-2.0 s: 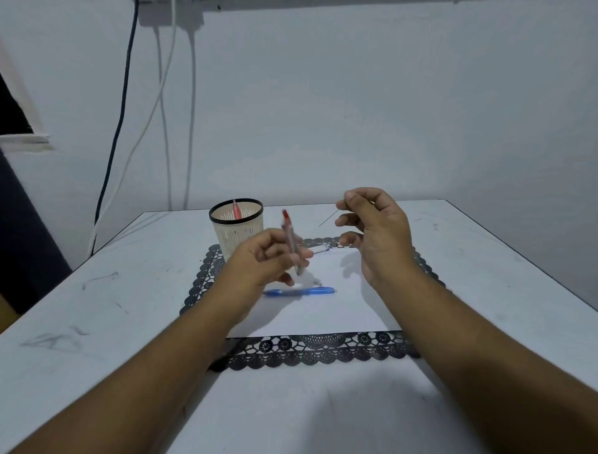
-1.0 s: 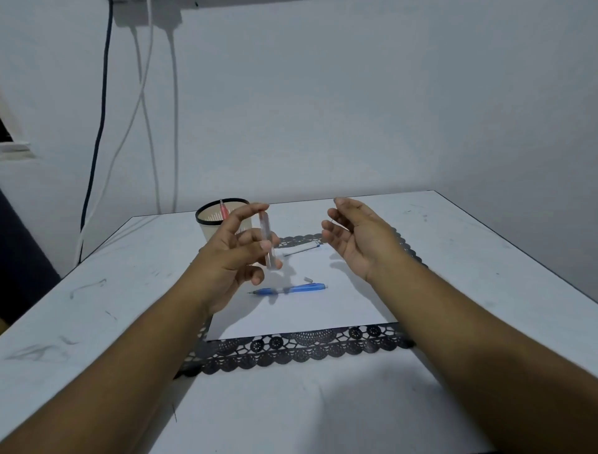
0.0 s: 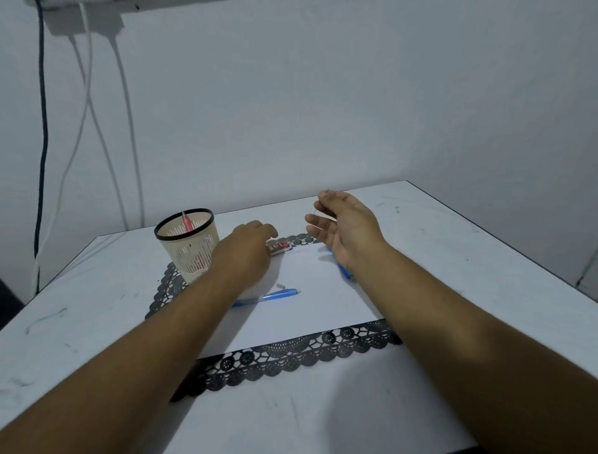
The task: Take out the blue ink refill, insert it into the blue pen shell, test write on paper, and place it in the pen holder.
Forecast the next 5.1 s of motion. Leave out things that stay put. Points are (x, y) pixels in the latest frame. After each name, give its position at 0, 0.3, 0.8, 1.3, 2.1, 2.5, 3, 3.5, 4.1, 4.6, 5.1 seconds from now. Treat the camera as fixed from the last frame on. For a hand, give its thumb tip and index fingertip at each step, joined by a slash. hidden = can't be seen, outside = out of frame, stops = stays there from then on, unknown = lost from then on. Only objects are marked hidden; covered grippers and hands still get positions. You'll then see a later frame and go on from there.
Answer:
blue mechanical pencil: (265, 298) (274, 295) (260, 282) (258, 268) (257, 267) (258, 268) (258, 268) (258, 267) (251, 263) stops
small pencil eraser plug: (283, 287) (283, 287) (283, 287) (283, 287) (283, 287) (283, 287) (283, 287) (283, 287) (283, 287) (281, 291) (277, 245)
left hand: (263, 244)/(276, 234) (267, 294)/(264, 296) (251, 285)/(251, 288) (252, 274)/(250, 277) (251, 271)/(251, 275) (253, 272)/(252, 276) (253, 271)/(252, 275) (252, 269)/(251, 273) (243, 263)/(244, 266) (245, 268)/(243, 272) (245, 273)/(243, 276)
right hand: (318, 198)/(319, 199) (309, 206)/(312, 204) (293, 216)/(297, 215) (286, 210)/(292, 211) (285, 208)/(291, 209) (290, 205)/(294, 205) (284, 208)/(288, 209) (279, 215)/(283, 217) (278, 234)/(283, 238) (280, 290)/(283, 288) (291, 243)/(280, 245)

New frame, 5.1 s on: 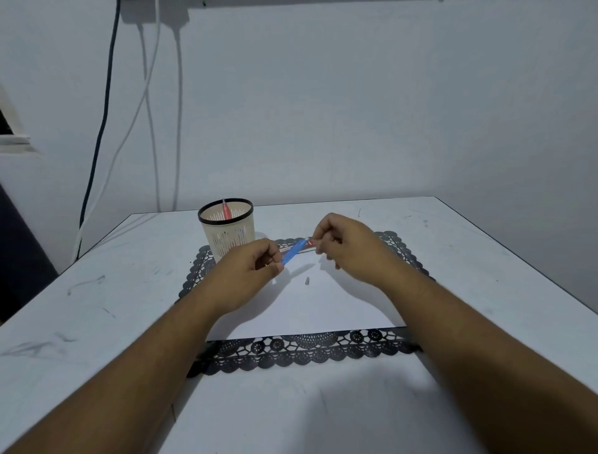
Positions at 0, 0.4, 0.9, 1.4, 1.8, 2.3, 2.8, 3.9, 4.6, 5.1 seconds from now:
blue mechanical pencil: (284, 259) (284, 258) (286, 256) (281, 259) (277, 268) (261, 267) (263, 268) (271, 252) (272, 250) (297, 239)
small silver pencil cap: (307, 281) (307, 281) (307, 281) (307, 281) (310, 281) hidden hidden (298, 235) (298, 236) (319, 210)
left hand: (280, 264)/(279, 267) (280, 261)/(281, 265) (283, 258)/(283, 263) (276, 263)/(275, 267) (272, 270)/(271, 275) (255, 267)/(257, 272) (253, 267)/(258, 272) (266, 250)/(267, 257) (268, 248)/(269, 256) (284, 253)/(288, 252)
right hand: (327, 242)/(317, 241) (311, 230)/(312, 230) (309, 229)/(308, 233) (317, 236)/(319, 241) (311, 280)/(316, 283) (312, 268)/(311, 260) (296, 254)/(293, 252) (303, 232)/(298, 234) (302, 232)/(297, 236) (302, 216)/(289, 226)

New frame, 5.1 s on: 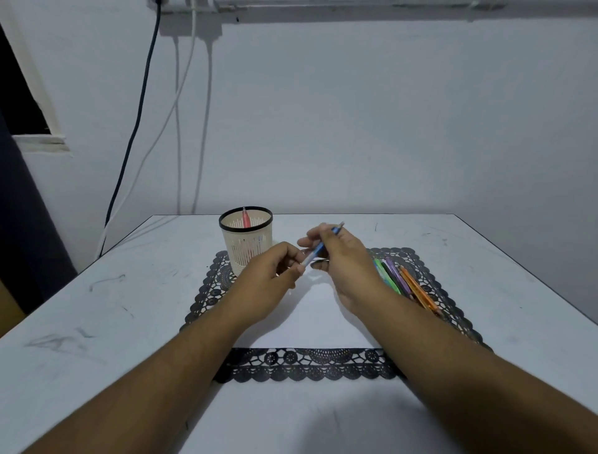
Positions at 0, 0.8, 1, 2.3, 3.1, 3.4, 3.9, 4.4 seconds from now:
blue mechanical pencil: (316, 251) (339, 246) (338, 245) stops
small silver pencil cap: (341, 225) (367, 216) (365, 214) (368, 213) stops
left hand: (302, 265)/(306, 264) (309, 277)/(309, 281) (309, 276)/(309, 281) (308, 268)/(306, 275) (309, 270)/(306, 274) stops
right hand: (322, 228)/(309, 238) (363, 215)/(360, 238) (362, 213)/(359, 236) (364, 211)/(361, 232) stops

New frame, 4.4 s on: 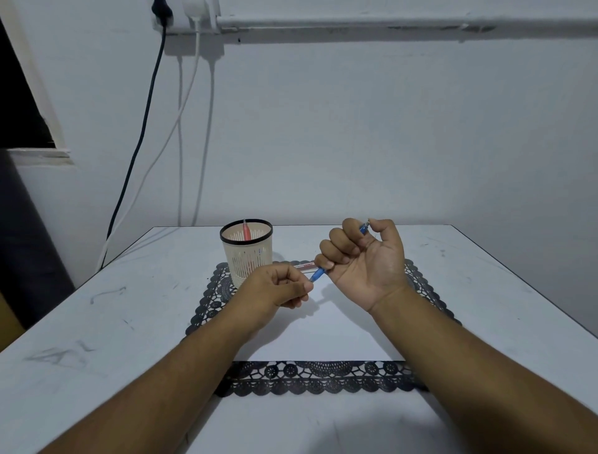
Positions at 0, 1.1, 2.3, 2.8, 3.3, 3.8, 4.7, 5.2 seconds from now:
blue mechanical pencil: (338, 254) (338, 255) (340, 253) (343, 251) (340, 248) (354, 240) (333, 257) (331, 257)
small silver pencil cap: (368, 225) (366, 223) (367, 225) (375, 221) (372, 222) (390, 225) (354, 235) (350, 236)
left hand: (309, 286)/(308, 289) (311, 287)/(309, 291) (311, 288)/(310, 291) (306, 288)/(310, 285) (303, 281)/(305, 283) (276, 248)/(280, 257) (290, 338)/(302, 302) (289, 334)/(299, 301)
right hand: (364, 223)/(364, 245) (362, 222)/(362, 246) (362, 223)/(363, 246) (372, 218)/(365, 243) (365, 212)/(359, 238) (336, 234)/(327, 244) (317, 273)/(319, 274) (315, 275)/(316, 275)

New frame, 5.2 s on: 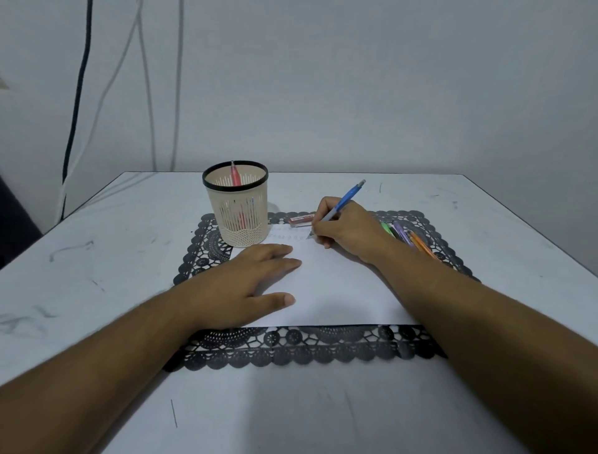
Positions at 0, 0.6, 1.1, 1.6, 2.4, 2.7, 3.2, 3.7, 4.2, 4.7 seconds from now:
blue mechanical pencil: (337, 208) (335, 208) (339, 206) (341, 206) (340, 207) (349, 205) (347, 207) (346, 207) (362, 200) (350, 170)
small silver pencil cap: (362, 183) (360, 183) (366, 181) (366, 180) (364, 181) (375, 178) (371, 180) (370, 181) (392, 179) (385, 139)
left hand: (291, 295)/(300, 257) (292, 295)/(300, 258) (290, 296)/(300, 259) (290, 296)/(300, 259) (291, 296)/(301, 259) (291, 296)/(301, 258) (291, 297)/(300, 259) (290, 298)/(299, 260) (292, 296)/(300, 258) (227, 206)/(224, 196)
right hand: (317, 228)/(320, 228) (314, 228)/(319, 228) (318, 228)/(322, 228) (321, 226)/(325, 226) (318, 226)/(326, 226) (328, 222)/(334, 223) (327, 224)/(333, 224) (326, 226)/(333, 225) (337, 221)/(343, 218) (332, 176)/(340, 165)

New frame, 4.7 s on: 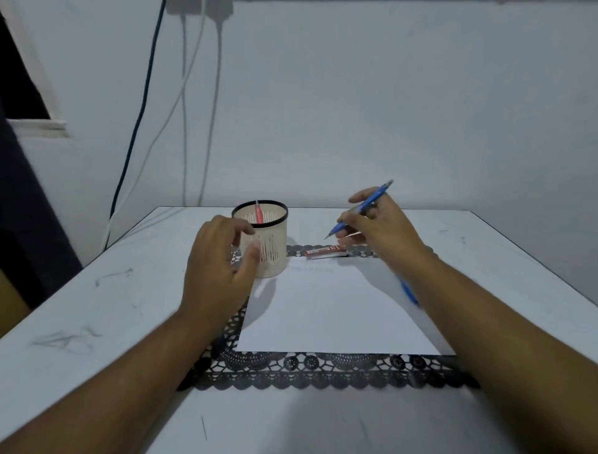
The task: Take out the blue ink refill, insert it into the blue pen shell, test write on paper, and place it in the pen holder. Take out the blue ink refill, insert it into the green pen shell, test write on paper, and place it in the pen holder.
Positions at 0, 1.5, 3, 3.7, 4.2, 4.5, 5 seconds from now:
blue mechanical pencil: (360, 209) (269, 218) (280, 213) stops
small silver pencil cap: (390, 183) hidden (282, 203) stops
blue mechanical pencil: (407, 291) hidden hidden (395, 282) (330, 276) (317, 274) (315, 276)
left hand: (253, 241)/(251, 232) (267, 263)/(237, 222) (321, 283)/(301, 298) (323, 284)/(305, 298) (335, 280)/(334, 274) (310, 273)/(311, 269) (308, 274)/(310, 274)
right hand: (344, 214)/(351, 205) (268, 190)/(259, 176) (370, 259)/(370, 262) (388, 273)/(406, 284) (329, 276)/(333, 286) (345, 273)/(339, 275) (349, 270)/(346, 274)

